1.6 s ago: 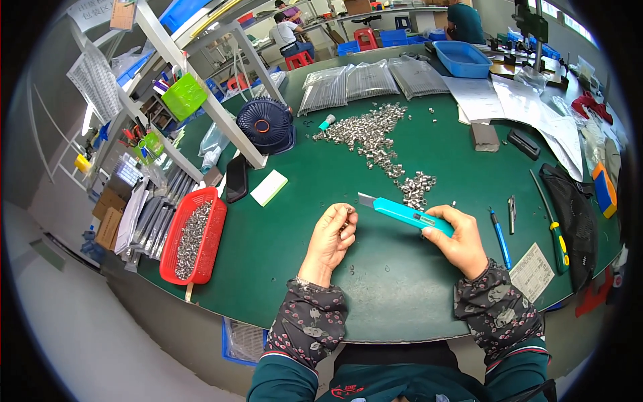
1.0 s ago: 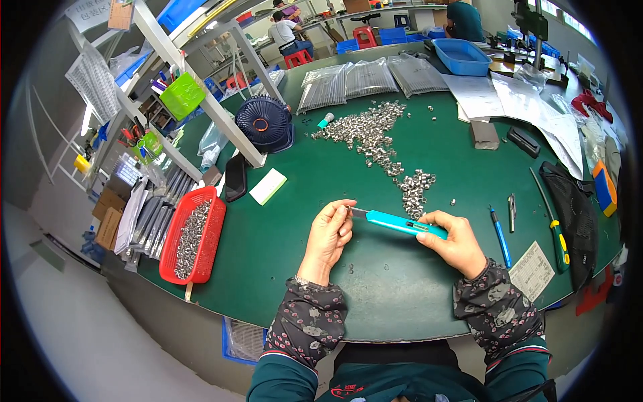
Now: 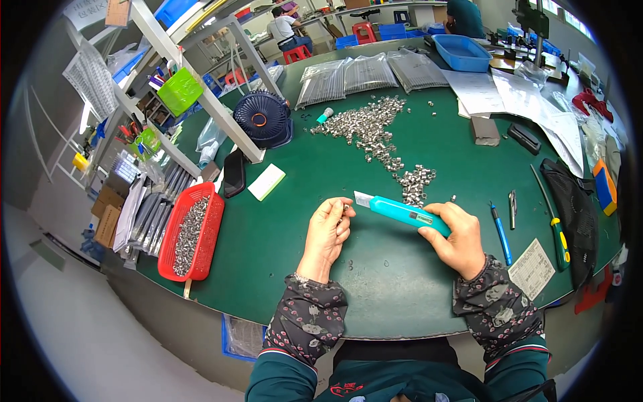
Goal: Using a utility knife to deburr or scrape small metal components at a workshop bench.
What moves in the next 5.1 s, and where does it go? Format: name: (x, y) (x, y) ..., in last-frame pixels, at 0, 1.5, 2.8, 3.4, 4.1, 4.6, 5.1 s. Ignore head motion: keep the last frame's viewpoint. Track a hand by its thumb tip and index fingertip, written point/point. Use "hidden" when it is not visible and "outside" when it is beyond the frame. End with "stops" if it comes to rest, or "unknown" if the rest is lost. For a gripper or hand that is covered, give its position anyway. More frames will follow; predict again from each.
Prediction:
teal utility knife: (402, 212) (399, 220) (399, 222) (399, 227) (398, 221) stops
handful of small metal components: (347, 207) (347, 205) (350, 213) (350, 221) (351, 218) (348, 205) (350, 207)
left hand: (338, 201)/(348, 204) (339, 203)/(347, 200) (342, 200)/(350, 213) (346, 207)/(346, 223) (348, 206)/(351, 220) (341, 203)/(344, 198) (344, 205)/(349, 203)

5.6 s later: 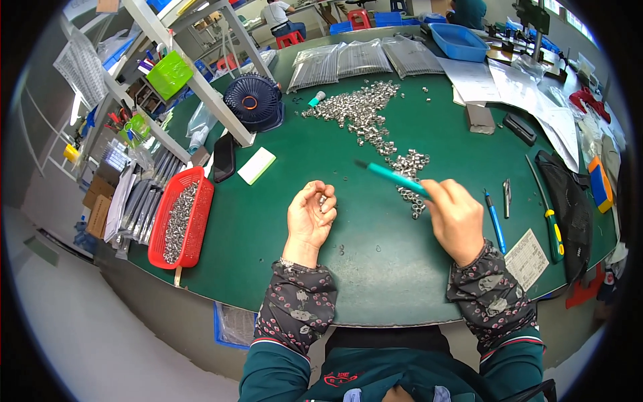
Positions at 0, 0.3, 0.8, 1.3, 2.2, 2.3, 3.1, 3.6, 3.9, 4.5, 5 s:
teal utility knife: (398, 180) (419, 160) (414, 161) (405, 174) (397, 188) (403, 182) (392, 203) stops
handful of small metal components: (323, 200) (328, 199) (338, 197) (349, 195) (335, 188) (336, 189) (342, 186) (341, 188) (341, 189) (341, 190) (339, 194)
left hand: (314, 184)/(320, 185) (348, 193)/(354, 187) (410, 216)/(398, 215) (348, 191)/(350, 186) (329, 185)/(338, 184) (331, 184)/(339, 181) (334, 185)/(340, 180) (332, 183)/(341, 184) (332, 183)/(342, 184) (331, 181)/(342, 188) (330, 179)/(340, 194)
right hand: (436, 201)/(431, 185) (441, 190)/(444, 171) (436, 190)/(440, 170) (423, 203)/(425, 195) (420, 210)/(422, 194) (423, 206)/(425, 192) (415, 216)/(413, 203) (415, 216)/(413, 199) stops

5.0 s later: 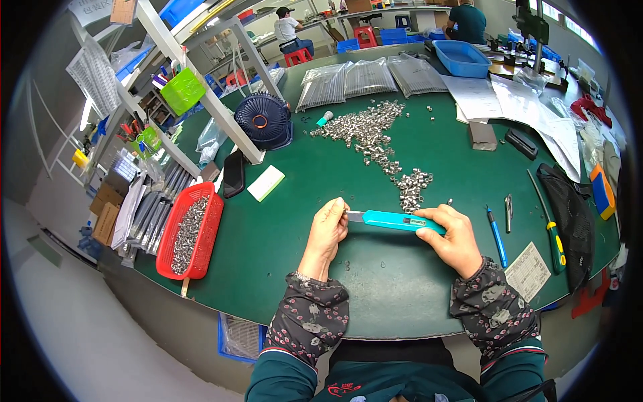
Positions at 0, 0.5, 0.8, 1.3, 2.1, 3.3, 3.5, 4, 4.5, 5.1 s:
teal utility knife: (397, 220) (397, 223) (400, 223) (405, 215) (397, 219) (406, 200) (406, 207) (397, 218) (396, 222) (400, 212)
handful of small metal components: (346, 212) (346, 220) (349, 225) (348, 212) (347, 205) (340, 206) (341, 205) (345, 203) (348, 208) (343, 204)
left hand: (337, 198)/(346, 212) (344, 204)/(345, 222) (350, 210)/(346, 229) (344, 203)/(348, 217) (342, 205)/(343, 200) (334, 200)/(344, 199) (334, 201)/(342, 198) (336, 200)/(348, 198) (339, 202)/(346, 204) (334, 199)/(344, 198)
right hand: (420, 233)/(420, 213) (422, 234)/(422, 212) (428, 233)/(426, 210) (432, 229)/(431, 207) (420, 231)/(419, 221) (431, 220)/(439, 202) (427, 228)/(433, 210) (419, 230)/(422, 220) (416, 235)/(421, 228) (420, 229)/(429, 212)

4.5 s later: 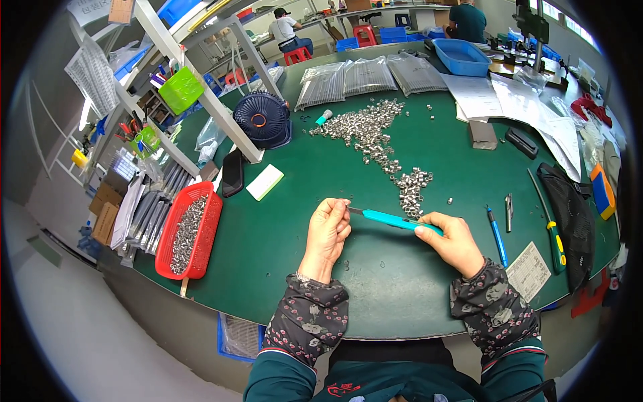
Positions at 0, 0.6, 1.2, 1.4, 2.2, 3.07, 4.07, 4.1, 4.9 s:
teal utility knife: (396, 221) (399, 211) (396, 220) (398, 217) (421, 178) (413, 188) (401, 211) (401, 212) (395, 223)
handful of small metal components: (347, 207) (342, 204) (347, 205) (348, 209) (417, 223) (376, 212) (343, 207) stops
left hand: (338, 201)/(345, 204) (333, 198)/(343, 198) (341, 201)/(346, 199) (344, 204)/(348, 203) (417, 230)/(413, 222) (374, 205)/(374, 208) (335, 201)/(347, 201) stops
right hand: (416, 234)/(421, 228) (420, 229)/(429, 212) (417, 233)/(420, 225) (421, 231)/(429, 214) (437, 202)/(447, 190) (431, 210)/(440, 198) (421, 229)/(423, 215) (421, 228)/(424, 215) (415, 236)/(418, 221)

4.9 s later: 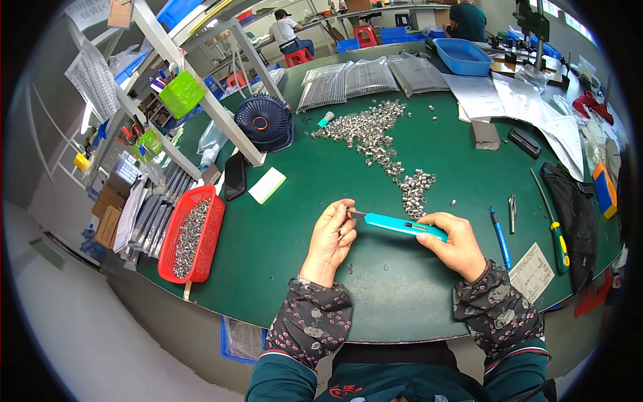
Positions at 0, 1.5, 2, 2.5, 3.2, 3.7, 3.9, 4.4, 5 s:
teal utility knife: (399, 225) (399, 223) (410, 216) (402, 220) (400, 225) (399, 225) (396, 228) (399, 227) (406, 211)
left hand: (340, 204)/(350, 203) (339, 201)/(352, 216) (340, 202)/(352, 210) stops
right hand: (419, 238)/(422, 224) (423, 236)/(429, 219) (430, 233)/(432, 213) (423, 235)/(425, 222) (422, 237)/(421, 231) (420, 239)/(424, 225) (418, 244)/(423, 226) (420, 241)/(420, 230) (429, 232)/(434, 214)

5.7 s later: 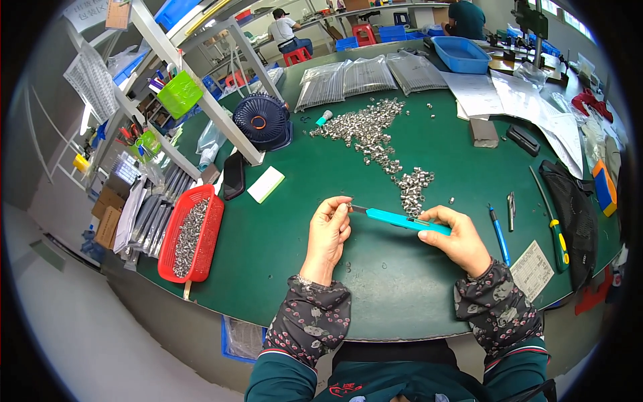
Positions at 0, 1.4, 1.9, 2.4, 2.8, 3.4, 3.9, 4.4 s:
teal utility knife: (400, 220) (429, 176) (421, 183) (398, 221) (398, 224) (400, 217) (398, 222) (397, 225)
handful of small metal components: (349, 206) hidden (366, 212) (343, 208) (346, 209) (343, 208) (345, 207) (348, 212)
left hand: (344, 205)/(347, 200) (420, 228)/(424, 217) (361, 207)/(366, 207) (337, 205)/(345, 200) (338, 205)/(346, 204) (336, 204)/(349, 202) (338, 205)/(345, 202) (340, 206)/(347, 207)
right hand: (420, 237)/(422, 222) (444, 204)/(453, 182) (435, 210)/(445, 189) (417, 238)/(421, 217) (416, 240)/(418, 222) (419, 235)/(423, 215) (416, 240)/(421, 218) (415, 241)/(418, 223)

